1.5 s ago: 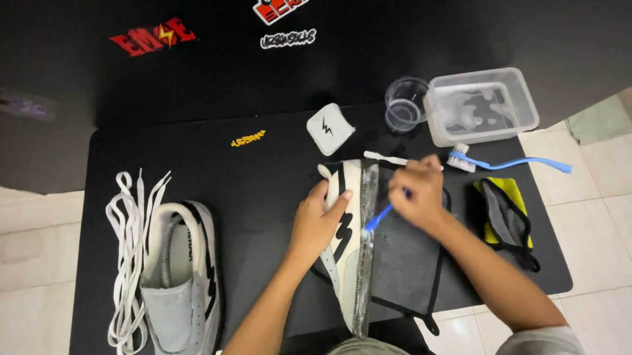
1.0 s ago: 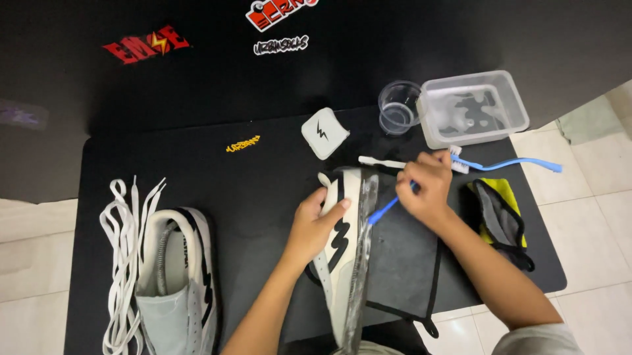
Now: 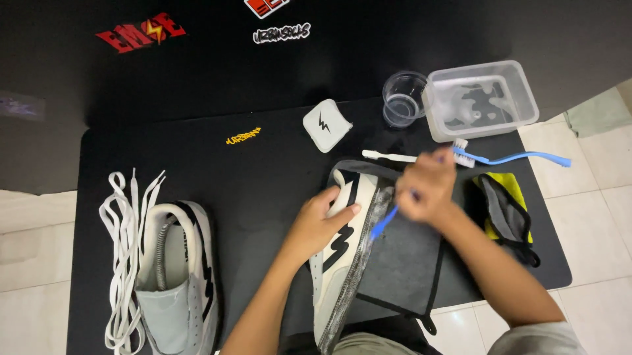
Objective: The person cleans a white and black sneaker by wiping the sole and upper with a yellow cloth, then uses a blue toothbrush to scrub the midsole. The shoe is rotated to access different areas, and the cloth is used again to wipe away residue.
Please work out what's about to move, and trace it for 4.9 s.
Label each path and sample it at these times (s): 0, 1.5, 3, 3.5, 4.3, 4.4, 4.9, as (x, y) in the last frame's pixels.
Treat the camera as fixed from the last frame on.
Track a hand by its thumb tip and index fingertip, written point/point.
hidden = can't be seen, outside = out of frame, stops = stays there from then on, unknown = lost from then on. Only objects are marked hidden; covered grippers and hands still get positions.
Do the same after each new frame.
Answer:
dark blue toothbrush: (395, 210) (390, 212) (405, 186) (391, 211) (397, 204) (385, 232) (406, 194)
right hand: (399, 184)/(409, 196) (391, 181)/(400, 191) (408, 167)/(411, 174) (395, 182)/(404, 194) (401, 181)/(407, 191) (388, 198)/(396, 208) (409, 170)/(413, 182)

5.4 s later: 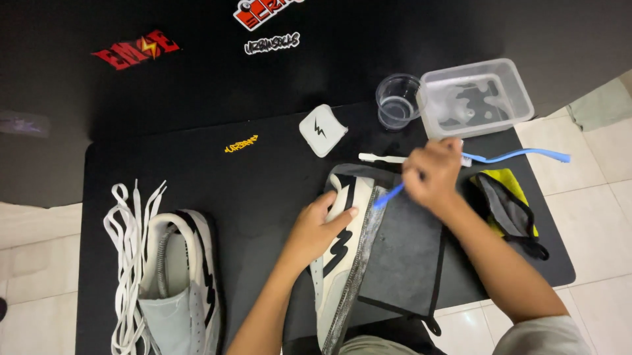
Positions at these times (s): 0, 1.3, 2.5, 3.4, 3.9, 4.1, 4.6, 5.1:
dark blue toothbrush: (403, 186) (401, 201) (379, 221) (365, 274) (365, 283) (378, 225) (368, 246) (368, 260)
left hand: (354, 215)/(343, 214) (351, 211)/(341, 217) (336, 201)/(326, 209) stops
right hand: (404, 167)/(411, 178) (402, 177)/(412, 190) (376, 199)/(386, 210) (363, 236)/(373, 246) (361, 248)/(374, 256) (379, 204)/(391, 218) (368, 216)/(377, 227) (365, 224)/(377, 234)

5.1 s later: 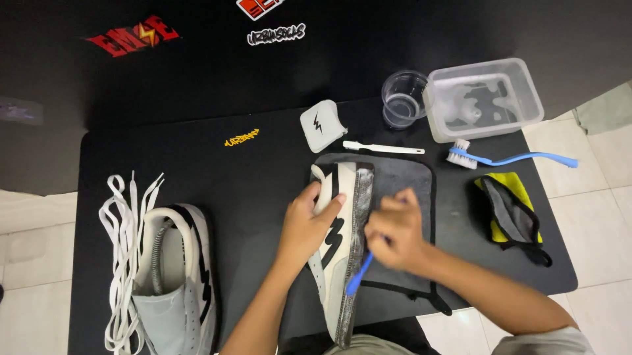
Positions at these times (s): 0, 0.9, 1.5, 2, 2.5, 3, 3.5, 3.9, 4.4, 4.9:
dark blue toothbrush: (369, 260) (370, 268) (386, 209) (387, 207) (383, 223) (381, 233) (394, 190) (396, 190) (405, 176) (398, 185)
left hand: (341, 201)/(329, 208) (341, 200)/(330, 206) (341, 201)/(330, 208) (342, 200)/(330, 207) (341, 200)/(330, 207) (342, 199)/(331, 206) (342, 200)/(330, 203) (347, 203)/(331, 194) (349, 203)/(330, 191) (355, 206)/(337, 191)
right hand: (368, 223)/(380, 234) (369, 228)/(380, 240) (385, 190)/(392, 199) (386, 189)/(392, 201) (383, 194)/(391, 203) (383, 197)/(393, 210) (399, 171)/(403, 181) (401, 170)/(405, 180) (411, 159)/(413, 169) (405, 165)/(408, 175)

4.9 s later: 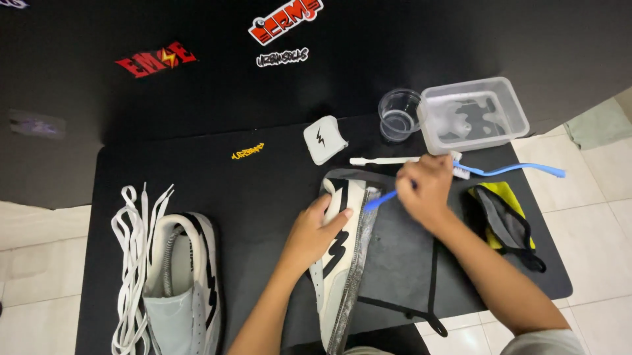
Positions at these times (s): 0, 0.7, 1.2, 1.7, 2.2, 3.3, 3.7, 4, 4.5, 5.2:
dark blue toothbrush: (394, 193) (400, 190) (398, 196) (388, 215) (373, 249) (380, 239) (458, 205) (431, 243) stops
yellow and gray cloth: (504, 220) (504, 220) (504, 220) (504, 220) (504, 220) (504, 220) (504, 220) (502, 222) (501, 211) (371, 194)
left hand: (353, 212)/(336, 200) (352, 212)/(337, 204) (353, 211)/(338, 203) (352, 212)/(338, 205) (353, 212)/(339, 204) (353, 212)/(338, 206) (348, 215)/(338, 213) (347, 213)/(338, 211) (348, 215)/(337, 213) (351, 215)/(340, 215)
right hand: (400, 175)/(403, 184) (401, 175)/(403, 185) (401, 176)/(409, 190) (391, 194)/(396, 203) (377, 220)/(388, 229) (387, 215)/(391, 222) (460, 205)/(465, 201) (464, 215)/(482, 204) (492, 220)/(503, 201) (385, 208)/(368, 189)

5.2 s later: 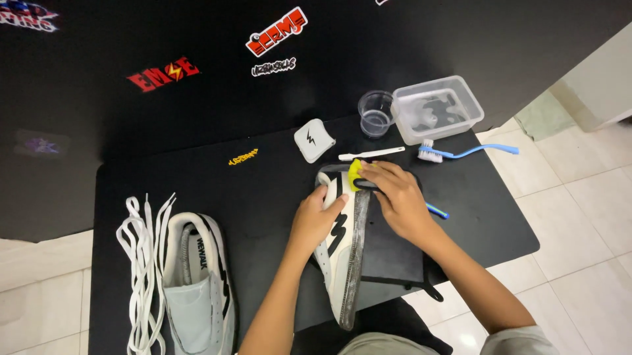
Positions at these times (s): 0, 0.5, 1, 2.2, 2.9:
yellow and gray cloth: (363, 177) (371, 184) (370, 185) (372, 274) (383, 232)
right hand: (377, 189)/(360, 172) (381, 201)/(363, 193) (377, 200)/(362, 187) (391, 279)/(373, 268) (392, 235)/(385, 234)

